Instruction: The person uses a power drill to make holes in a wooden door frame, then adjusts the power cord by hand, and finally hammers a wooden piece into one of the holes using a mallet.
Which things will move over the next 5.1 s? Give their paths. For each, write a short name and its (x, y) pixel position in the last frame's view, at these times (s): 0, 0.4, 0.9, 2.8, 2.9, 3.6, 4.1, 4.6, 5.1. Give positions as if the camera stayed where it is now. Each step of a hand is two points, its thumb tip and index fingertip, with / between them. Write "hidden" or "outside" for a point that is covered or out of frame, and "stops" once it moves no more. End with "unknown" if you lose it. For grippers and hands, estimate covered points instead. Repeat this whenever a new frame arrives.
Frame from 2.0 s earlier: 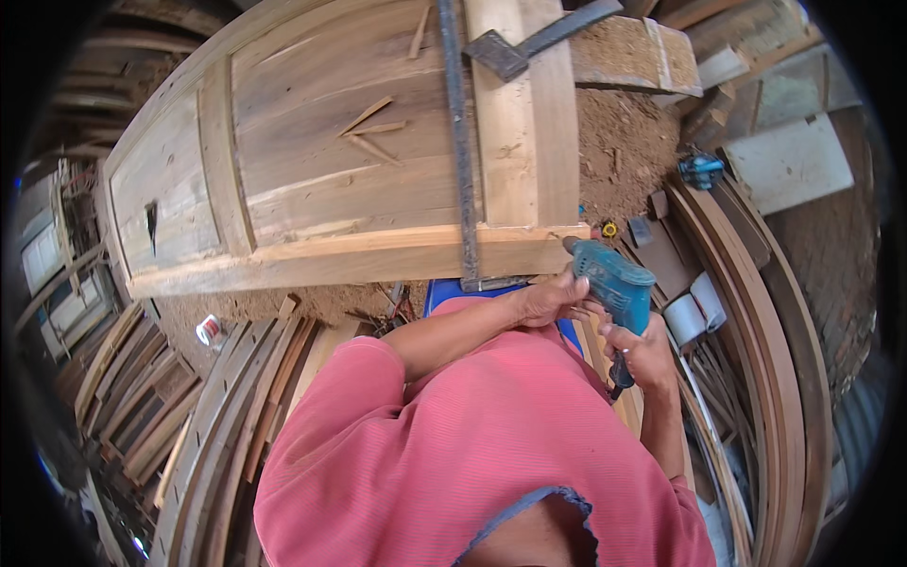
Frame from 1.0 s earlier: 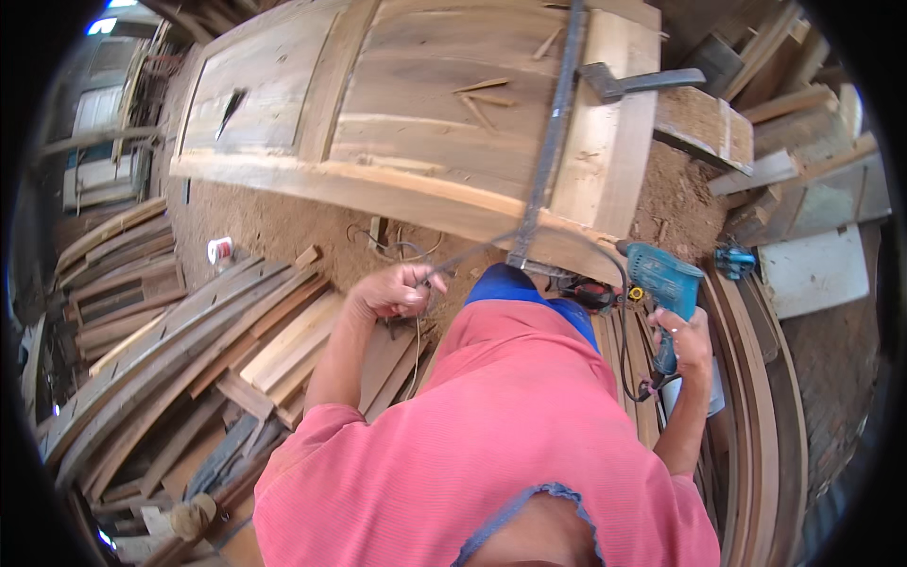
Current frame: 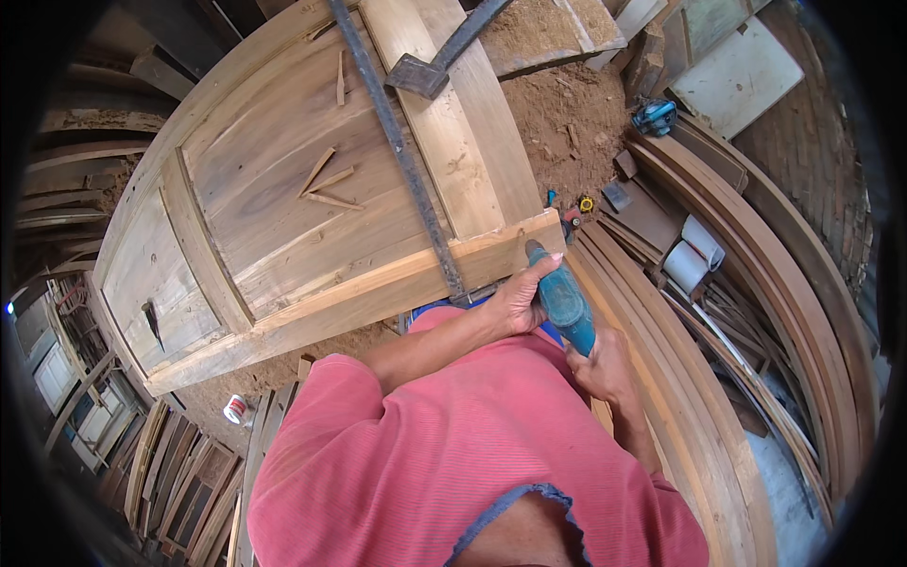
teal power drill: (563, 301) (563, 298) (563, 298) (563, 290) (563, 290) (562, 256) (463, 258) (611, 103) (585, 74)
black power cord: hidden hidden hidden hidden hidden (460, 302) (555, 302) (435, 309) (400, 332)
left hand: (553, 254)/(560, 266) (556, 255)/(559, 265) (554, 253)/(559, 266) (551, 246)/(556, 256) (552, 245)/(556, 256) (437, 298)/(452, 317) (424, 269)/(448, 249) (315, 426)/(307, 411) (322, 469)/(320, 464)
right hand: (574, 349)/(578, 333) (575, 345)/(579, 330) (578, 346)/(581, 333) (583, 335)/(585, 321) (583, 334)/(586, 321) (585, 299)/(593, 301) (544, 328)/(502, 283) (656, 159)/(618, 121) (619, 111)/(589, 92)

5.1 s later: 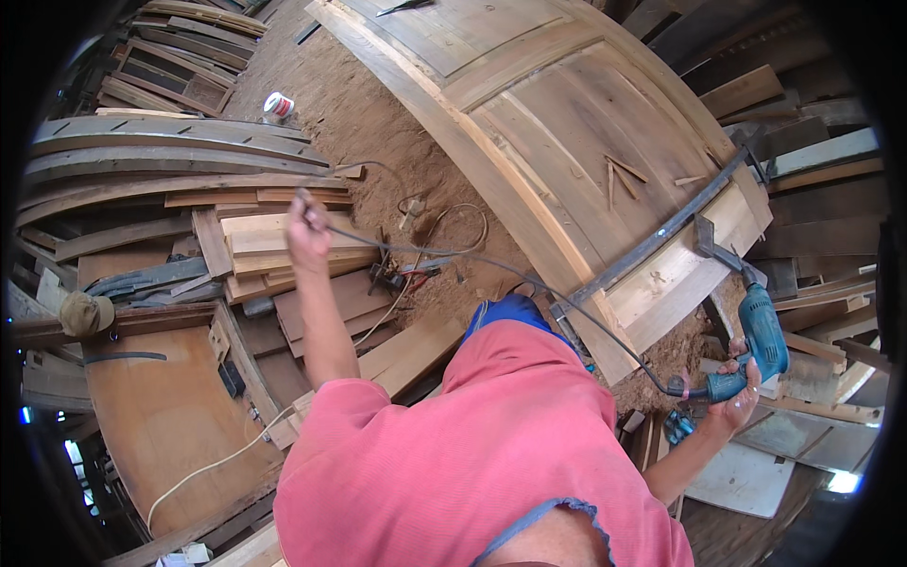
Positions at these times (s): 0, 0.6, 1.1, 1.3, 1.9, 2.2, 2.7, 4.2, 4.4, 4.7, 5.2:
teal power drill: (761, 335) (716, 325) (705, 352) (681, 380) (635, 398) (632, 398) (633, 395) (628, 382) stops
black power cord: (496, 265) (604, 381) (430, 321) (473, 292) (594, 459) (594, 459) (594, 459) hidden hidden hidden hidden
left hand: (299, 202)/(307, 198) (439, 366)/(437, 375) (383, 291)/(383, 298) (402, 249)/(388, 249) (647, 359)/(638, 388) (646, 370)/(638, 387) (644, 368)/(639, 383) (645, 358)/(638, 373) (643, 358)/(636, 372) (641, 358)/(634, 373) (648, 356)/(638, 366)
right hand: (753, 360)/(749, 343) (707, 349)/(702, 346) (692, 379)/(689, 372) (661, 408)/(659, 406) (614, 424)/(611, 431) (611, 426)/(609, 431) (614, 426)/(613, 426) (618, 411)/(621, 416) (614, 410)/(618, 417) (611, 411)/(615, 416) (616, 407)/(617, 408)

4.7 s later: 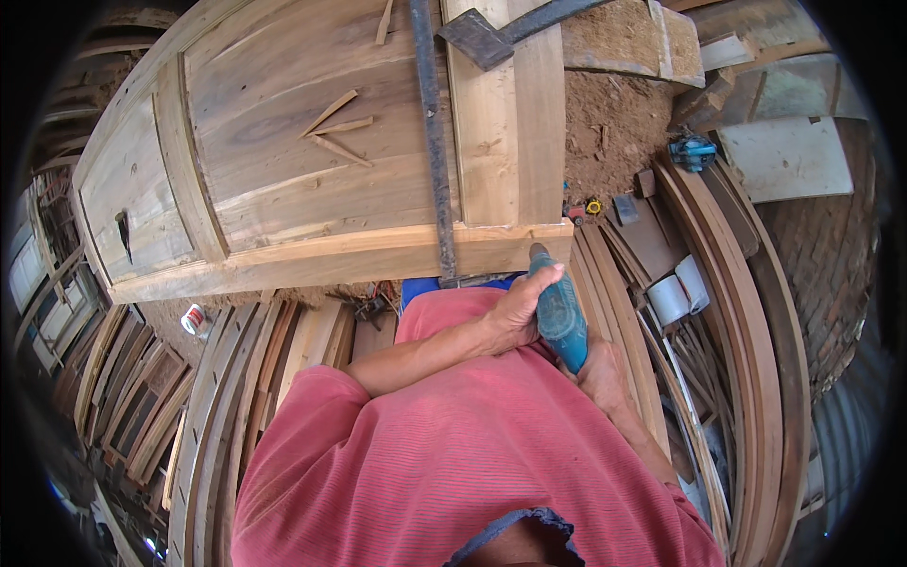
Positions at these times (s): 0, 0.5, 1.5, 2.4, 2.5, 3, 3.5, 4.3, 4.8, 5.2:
teal power drill: (560, 312) (560, 306) (565, 303) (570, 303) (569, 301) (566, 295) stops
left hand: (556, 266)/(565, 284) (560, 259)/(563, 273) (572, 255)/(570, 268) (579, 262)/(573, 273) (578, 260)/(573, 271) (570, 252)/(572, 268) stops
right hand: (563, 362)/(579, 346) (563, 356)/(573, 338) (563, 356)/(574, 339) (571, 360)/(580, 345) (569, 357)/(580, 343) (569, 353)/(584, 338) (570, 350)/(585, 332) (576, 346)/(589, 325) stops

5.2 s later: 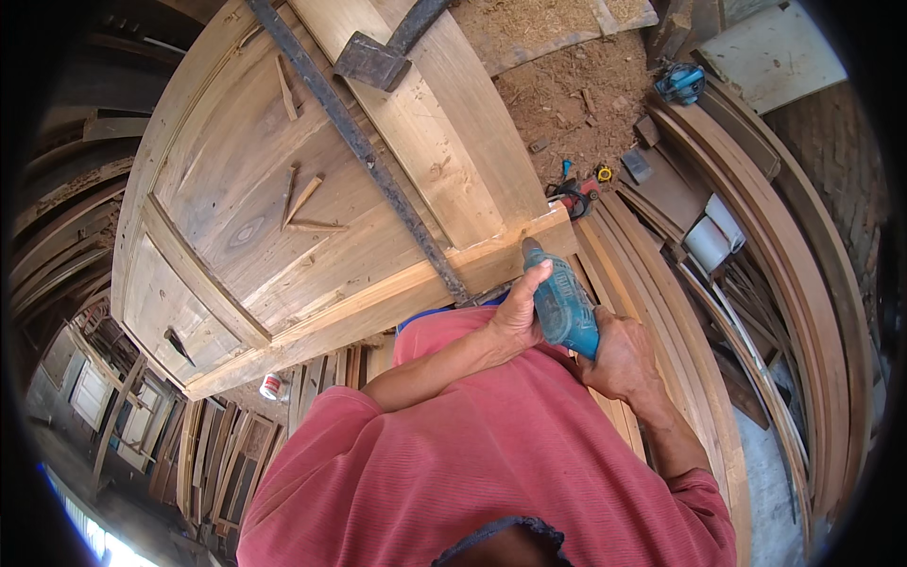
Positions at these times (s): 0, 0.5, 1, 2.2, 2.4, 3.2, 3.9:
teal power drill: (563, 303) (557, 285) (576, 329) (544, 338) (540, 336) (527, 337) (536, 337)
left hand: (549, 262)/(569, 274) (541, 247)/(564, 253) (557, 282)/(576, 291) (519, 299)/(540, 299) (516, 296)/(537, 297) (507, 291)/(536, 300) (518, 295)/(536, 302)
right hand: (589, 355)/(600, 328) (596, 330)/(598, 306) (603, 378)/(605, 361) (568, 382)/(572, 360) (565, 383)/(573, 359) (547, 391)/(566, 365) (549, 392)/(565, 364)

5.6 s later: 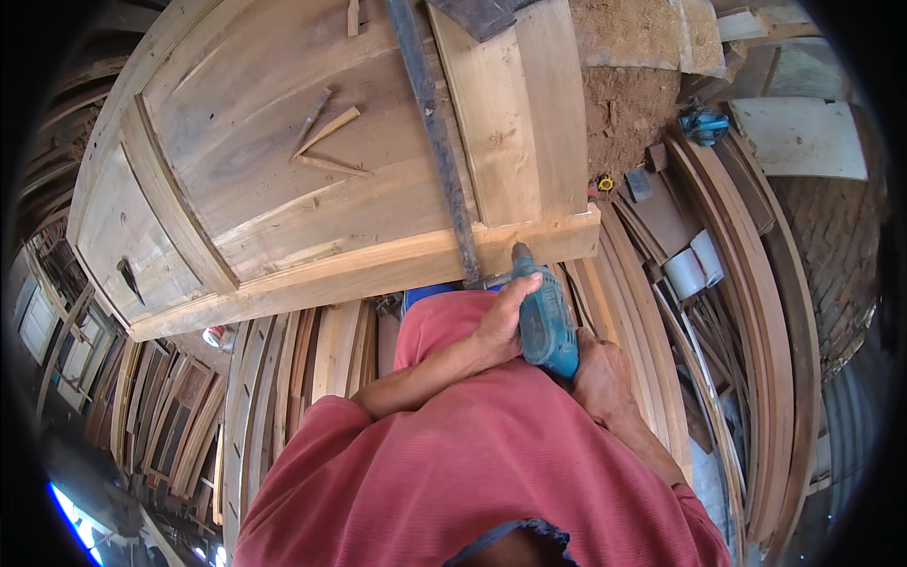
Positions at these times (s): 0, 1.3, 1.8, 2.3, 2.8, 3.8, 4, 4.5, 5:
teal power drill: (546, 320) (576, 337) (697, 317) (693, 318) (692, 314) (698, 313) (697, 312) (692, 311) (688, 314)
left hand: (535, 275)/(562, 288) (559, 290)/(583, 296) (567, 240)/(577, 198) (522, 192)/(514, 149) (493, 225)/(492, 178) (472, 237)/(477, 211) (469, 222)/(485, 197) (465, 249)/(477, 219) (493, 249)/(487, 222)
right hand: (551, 372)/(578, 346) (602, 388)/(608, 364) (667, 348)/(677, 323) (666, 349)/(675, 323) (665, 348)/(672, 323) (670, 347)/(676, 321) (667, 347)/(674, 320) stops

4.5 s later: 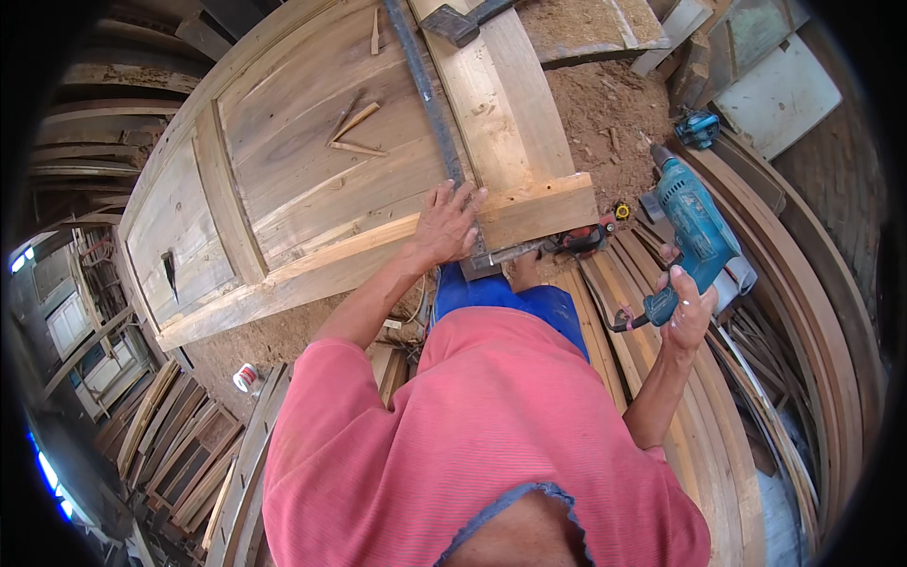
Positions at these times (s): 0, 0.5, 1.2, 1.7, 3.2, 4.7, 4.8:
teal power drill: (696, 223) (692, 228) (698, 222) (700, 216) (739, 43) outside outside
black power cord: (605, 322) (605, 322) (605, 322) (605, 322) (605, 322) (630, 47) (635, 68)
left hand: (472, 229)/(480, 198) (497, 225)/(490, 202) (495, 212)/(480, 184) (476, 218)/(481, 190) (592, 192)/(575, 172) (619, 141)/(608, 144) (625, 175)/(614, 178)
right hand: (679, 268)/(680, 246) (677, 270)/(678, 247) (686, 268)/(685, 245) (688, 263)/(687, 239) (756, 91)/(742, 74) outside outside

